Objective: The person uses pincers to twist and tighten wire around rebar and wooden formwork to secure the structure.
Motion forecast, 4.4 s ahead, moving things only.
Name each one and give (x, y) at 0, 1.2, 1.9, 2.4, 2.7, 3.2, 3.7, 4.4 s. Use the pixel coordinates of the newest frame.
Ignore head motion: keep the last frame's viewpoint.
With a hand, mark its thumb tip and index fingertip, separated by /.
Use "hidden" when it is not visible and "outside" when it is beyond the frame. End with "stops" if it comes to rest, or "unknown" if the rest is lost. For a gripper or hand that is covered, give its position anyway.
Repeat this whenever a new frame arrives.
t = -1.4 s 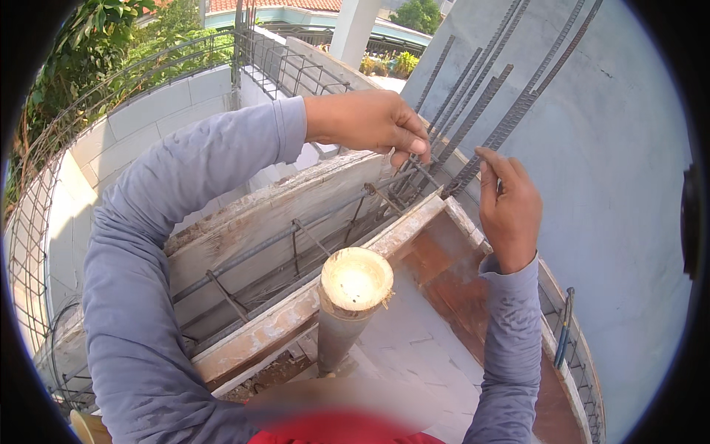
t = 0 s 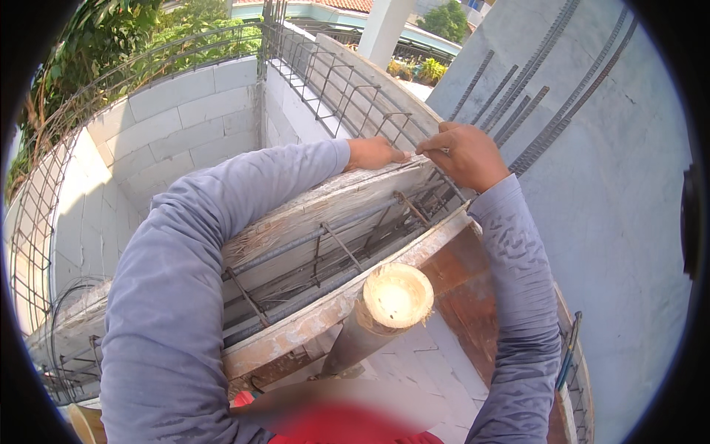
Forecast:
thin tie wire strand: (413, 153) (402, 153) (389, 148) (421, 148) (415, 150) (394, 148) (388, 151) (396, 150)
left hand: (413, 158)/(392, 165) (390, 159)/(399, 160) (380, 157)/(391, 157) (414, 153)/(397, 167) (417, 156)/(397, 166) (403, 153)/(394, 159) (413, 156)/(414, 160) (379, 174)/(388, 175)
right hand: (433, 156)/(424, 153) (415, 151)/(414, 152) (413, 149)/(409, 150) (442, 144)/(434, 140) (434, 142)/(430, 143) (415, 150)/(410, 152) (409, 156)/(410, 158) (412, 151)/(409, 152)

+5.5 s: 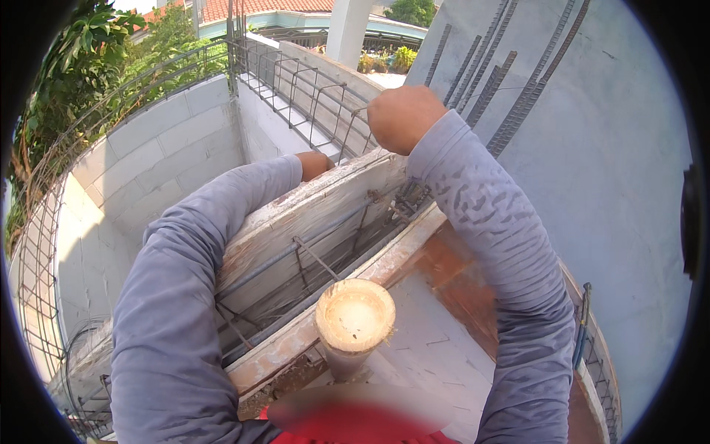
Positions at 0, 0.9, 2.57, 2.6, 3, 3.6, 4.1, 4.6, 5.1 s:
thin tie wire strand: (357, 131) (429, 169) (443, 198) (444, 199) (433, 193) (432, 197) (430, 185) (429, 194) (436, 198)
left hand: (327, 180)/(330, 177) (417, 101)/(412, 105) (437, 200)/(438, 188) (438, 200)/(440, 187) (428, 197)/(426, 189) (428, 194)/(428, 191) (422, 182)/(419, 182) (422, 194)/(415, 191) (431, 199)/(425, 192)
right hand: (386, 127)/(386, 131) (457, 238)/(460, 232) (441, 218)/(444, 204) (440, 218)/(443, 203) (434, 209)/(438, 196) (429, 215)/(425, 205) (426, 208)/(420, 199) (425, 212)/(424, 202) (425, 213)/(426, 207)

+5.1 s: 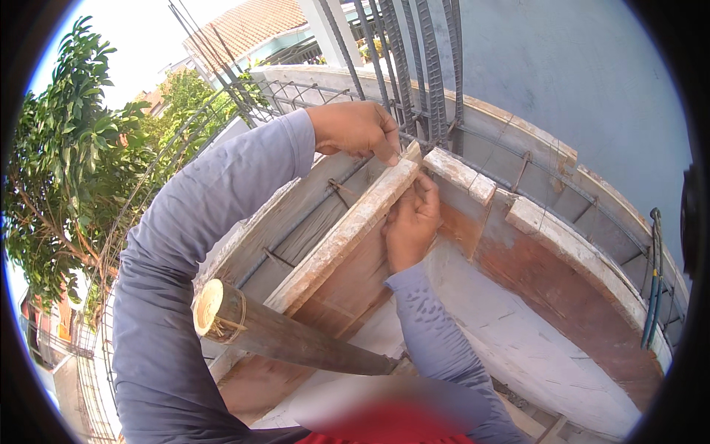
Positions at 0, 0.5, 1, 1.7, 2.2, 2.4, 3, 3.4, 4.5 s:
thin tie wire strand: (408, 161) (409, 161) (411, 164) (419, 163) (421, 160) (420, 160) (406, 162) (397, 188) (396, 167)
strip of plywood veneer: hidden hidden hidden hidden hidden hidden (387, 220) (379, 238) (387, 223)
left hand: (396, 165)/(389, 160) (398, 162)/(393, 156) (395, 162)/(392, 157) (405, 161)/(404, 154) (407, 163)/(402, 155) (404, 162)/(397, 155) (388, 172)/(387, 161) (387, 197)/(382, 160) (383, 166)/(376, 164)
right hand: (404, 182)/(408, 173) (409, 183)/(407, 181) (412, 183)/(414, 176) (418, 181)/(421, 170) (418, 183)/(417, 176) (422, 185)/(418, 180) (416, 197)/(418, 184) (409, 214)/(404, 201) (410, 205)/(407, 191)

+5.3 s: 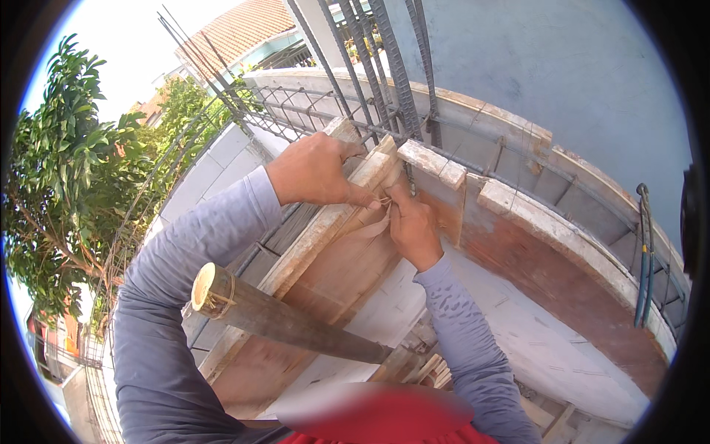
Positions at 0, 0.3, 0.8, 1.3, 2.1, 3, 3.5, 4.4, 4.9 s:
thin tie wire strand: (375, 183) (375, 177) (375, 168) (375, 159) (391, 188) (378, 161) (317, 129) (385, 155) (387, 154)
strip of plywood veneer: (367, 229) (377, 258) hidden hidden hidden hidden hidden hidden hidden
left hand: (360, 195)/(357, 158) (365, 194)/(357, 156) (295, 122)/(305, 105) (365, 149)/(374, 139) (384, 173)/(383, 168) (364, 160)/(377, 150) (238, 102)/(244, 97) (370, 151)/(363, 154) (372, 147)/(365, 144)
right hand: (395, 204)/(389, 195) (440, 236)/(432, 229) (442, 269)/(432, 252) (379, 183)/(382, 177) (379, 184)/(377, 176) (383, 168)/(380, 172) (395, 173)/(398, 171) (386, 173)/(388, 171) (387, 176)/(389, 179)

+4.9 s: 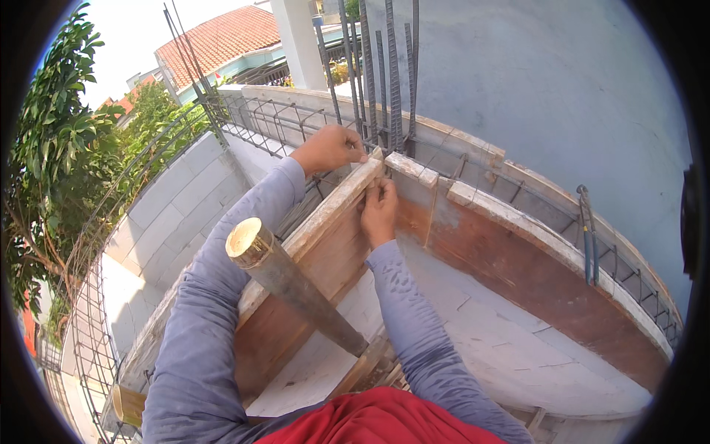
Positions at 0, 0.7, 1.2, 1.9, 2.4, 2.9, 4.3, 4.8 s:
bundle of dark tie wire: hidden hidden hidden outside outside (160, 437) (158, 426) (159, 419)
thin tie wire strand: hidden hidden hidden hidden (144, 441) (145, 439) outside (86, 375)
left hand: (364, 156)/(358, 154) (360, 160)/(356, 160) (340, 157)/(341, 135) (98, 411)/(95, 419) outside/(176, 443) outside/(170, 437) outside outside
right hand: (371, 183)/(371, 186) (376, 192)/(374, 198) (382, 191)/(389, 184) outside/(241, 437) outside outside outside (93, 364)/(92, 353)

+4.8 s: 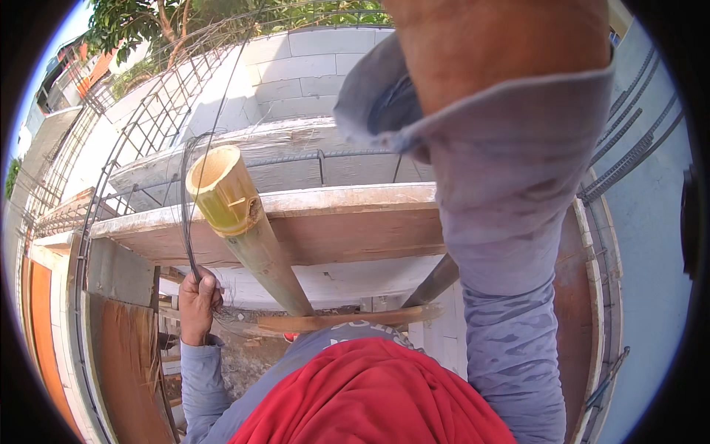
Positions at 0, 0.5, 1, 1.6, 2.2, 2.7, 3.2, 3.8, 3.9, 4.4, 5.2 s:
bundle of dark tie wire: (185, 216) (178, 231) (234, 275) hidden hidden hidden hidden hidden hidden hidden hidden
thin tie wire strand: (224, 100) (444, 316) (513, 382) (539, 241) (548, 216) (548, 212) (543, 199) (545, 199) (542, 197) (544, 200) (538, 196)
left hand: (207, 276)/(209, 287) (206, 288)/(201, 291) (178, 95)/(197, 27) (536, 195)/(543, 194) (550, 196)/(549, 192) (550, 194)/(550, 193) (547, 198)/(549, 195) (551, 200)/(554, 195) (551, 197)/(552, 193) (555, 197)/(554, 195) (552, 191)/(548, 183)
right hand: (274, 95)/(271, 85) (657, 187)/(656, 181) (627, 279)/(627, 267) (531, 275)/(530, 267) (539, 235)/(543, 226) (540, 216)/(535, 216) (539, 202)/(527, 208) (535, 198)/(539, 197) (535, 200)/(538, 198) (534, 201)/(536, 198) (535, 196)/(536, 195)

